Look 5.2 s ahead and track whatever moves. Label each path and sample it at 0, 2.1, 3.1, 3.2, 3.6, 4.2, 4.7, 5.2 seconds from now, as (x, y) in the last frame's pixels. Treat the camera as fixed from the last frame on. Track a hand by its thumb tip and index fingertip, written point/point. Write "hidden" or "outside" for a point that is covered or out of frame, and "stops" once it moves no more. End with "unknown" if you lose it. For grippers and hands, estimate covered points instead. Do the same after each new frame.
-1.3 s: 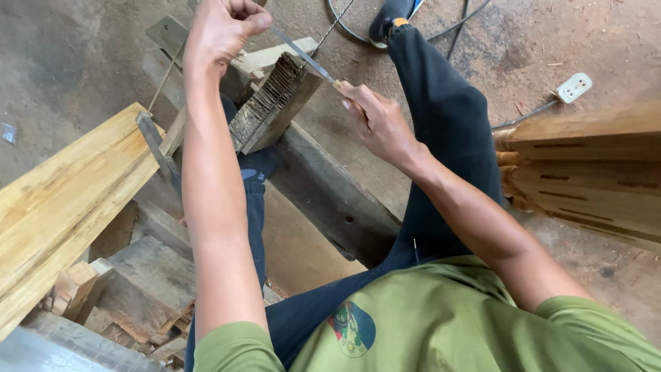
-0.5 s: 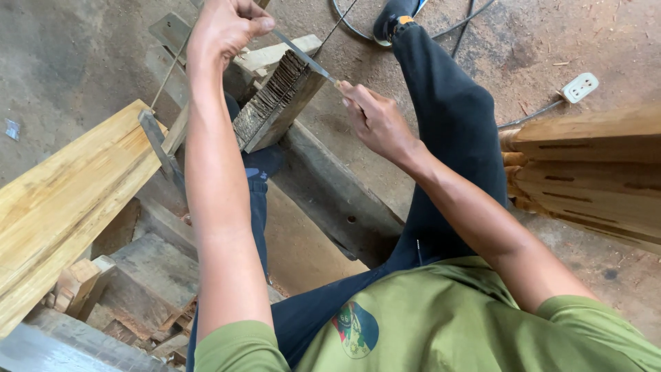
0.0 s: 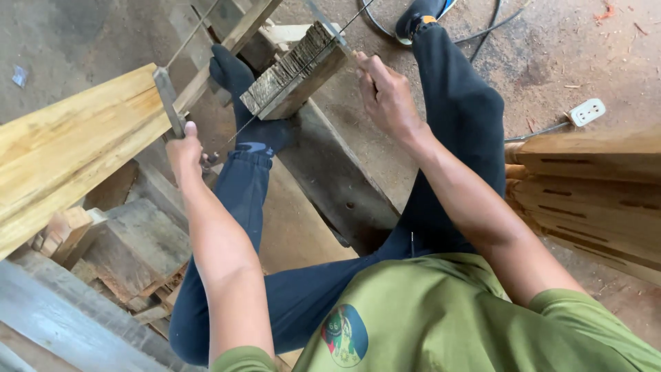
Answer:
thin metal file with wooden handle: (336, 34) (347, 15) (350, 23) (358, 36) (357, 38) (352, 35) (354, 37) (346, 26)
wooden bow saw with thin wire blade: (171, 104) (182, 84) stops
left hand: (190, 123)/(201, 145) outside outside outside (330, 1)/outside outside outside outside
right hand: (361, 73)/(358, 66) (375, 56)/(371, 46) (378, 66)/(373, 50) (388, 80)/(382, 65) (386, 80)/(381, 67) (382, 80)/(376, 63) (383, 77)/(378, 67) (374, 70)/(369, 57)

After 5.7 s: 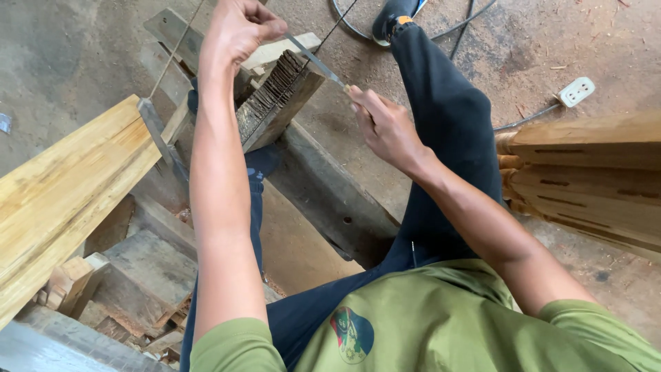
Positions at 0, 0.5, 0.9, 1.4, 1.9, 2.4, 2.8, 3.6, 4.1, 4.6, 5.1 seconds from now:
thin metal file with wooden handle: (320, 65) (317, 59) (335, 79) (306, 52) (338, 86) (305, 53) (340, 89) (303, 55) (333, 86) (304, 55) (339, 95)
left hand: (288, 28)/(282, 27) (281, 17)/(269, 9) (301, 43)/(295, 38) (271, 11)/outside (307, 51)/(299, 47) (271, 8)/outside (308, 54)/(301, 48) (268, 18)/(258, 11) (300, 53)/(294, 47) (269, 13)/outside (305, 59)/(299, 54)
right hand: (358, 108)/(351, 95) (352, 102)/(345, 89) (372, 120)/(365, 109) (343, 99)/(336, 86) (376, 129)/(369, 116) (340, 97)/(334, 87) (375, 134)/(369, 119) (340, 101)/(334, 91) (367, 129)/(362, 118) (343, 102)/(335, 90) (373, 136)/(368, 125)

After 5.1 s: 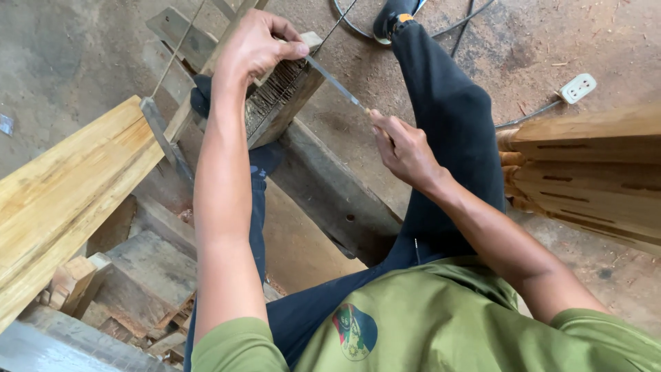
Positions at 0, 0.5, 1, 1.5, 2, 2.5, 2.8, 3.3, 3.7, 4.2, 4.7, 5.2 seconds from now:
thin metal file with wooden handle: (341, 88) (309, 54) (320, 58) (321, 47) (321, 38) (354, 75) (328, 50) (320, 39) (352, 74) (317, 42) (340, 68) (318, 49)
left hand: (307, 52)/(301, 47) (186, 88)/(168, 97) (185, 149)/(196, 164) (188, 141)/(200, 154) (281, 3)/(279, 1) (318, 30)/(313, 35) (289, 8)/(279, 2) outside (319, 34)/(311, 35) (276, 3)/outside (305, 32)/(298, 29) (283, 10)/(276, 11)
right hand: (375, 128)/(370, 117) (344, 100)/(337, 91) (352, 96)/(346, 84) (353, 89)/(350, 78) (356, 84)/(352, 76) (389, 119)/(383, 104) (361, 90)/(352, 77) (355, 82)/(349, 69) (390, 115)/(382, 103) (352, 82)/(347, 72) (380, 112)/(370, 99) (356, 92)/(347, 77)

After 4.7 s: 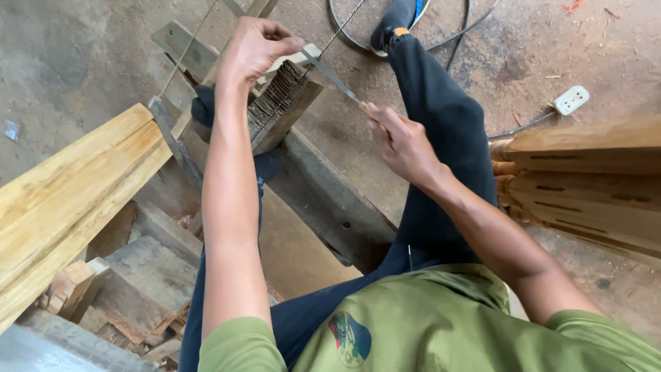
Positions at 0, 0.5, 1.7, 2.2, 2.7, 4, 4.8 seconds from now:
thin metal file with wooden handle: (336, 81) (315, 62) (310, 56) (347, 96) (309, 62) (314, 68) (308, 65)
left hand: (303, 46)/(296, 43) (282, 25)/(275, 26) (271, 17)/(257, 15) (315, 60)/(309, 61) (273, 27)/(268, 24) (279, 27)/(275, 24) (274, 30)/(269, 30)
right hand: (373, 122)/(364, 110) (350, 103)/(342, 89) (341, 95)/(338, 89) (383, 139)/(379, 128) (342, 103)/(337, 95) (347, 111)/(343, 99) (341, 106)/(336, 96)

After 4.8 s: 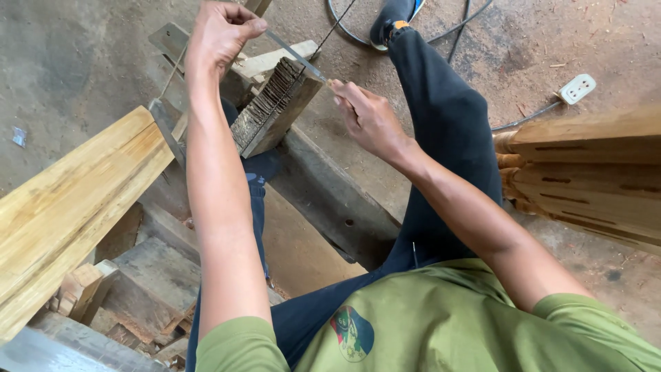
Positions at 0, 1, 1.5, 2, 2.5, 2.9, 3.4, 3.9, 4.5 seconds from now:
thin metal file with wooden handle: (304, 61) (310, 67) (324, 86) (311, 72) (306, 66) (337, 93) (302, 67) (303, 69) (308, 58)
left hand: (269, 26)/(264, 27) (275, 32)/(269, 32) (290, 54)/(285, 49) (278, 38)/(271, 37) (271, 28)/(265, 27) (301, 61)/(295, 58) (198, 56)/(199, 52) (194, 164)/(203, 175) (197, 159)/(204, 172)
right hand: (339, 101)/(333, 91) (345, 105)/(338, 93) (362, 128)/(355, 115) (348, 112)/(341, 98) (343, 109)/(337, 97) (373, 134)/(368, 122) (339, 106)/(330, 94) (337, 105)/(334, 102) (342, 97)/(336, 89)

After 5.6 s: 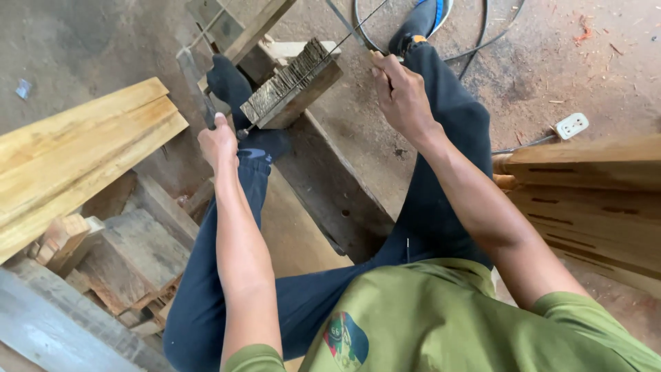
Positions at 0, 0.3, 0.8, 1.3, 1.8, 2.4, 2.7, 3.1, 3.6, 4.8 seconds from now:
thin metal file with wooden handle: (350, 27) (350, 27) (351, 22) (350, 23) (357, 45) (374, 58) (358, 39) (343, 22) (378, 63) (378, 64)
left hand: (217, 113)/(218, 131) (218, 115)/(216, 132) (332, 14)/(314, 8) (326, 57)/(310, 36) (338, 5)/(334, 3) (349, 21)/(346, 19) (334, 3)/(328, 5) outside (351, 28)/(347, 25) (353, 30)/(349, 28)
right hand: (376, 69)/(373, 60) (376, 71)/(372, 59) (376, 68)/(373, 57) (374, 67)/(375, 61) (382, 85)/(379, 72) (403, 100)/(397, 88) (387, 80)/(382, 64) (368, 59)/(366, 50) (405, 105)/(401, 94) (407, 107)/(403, 93)

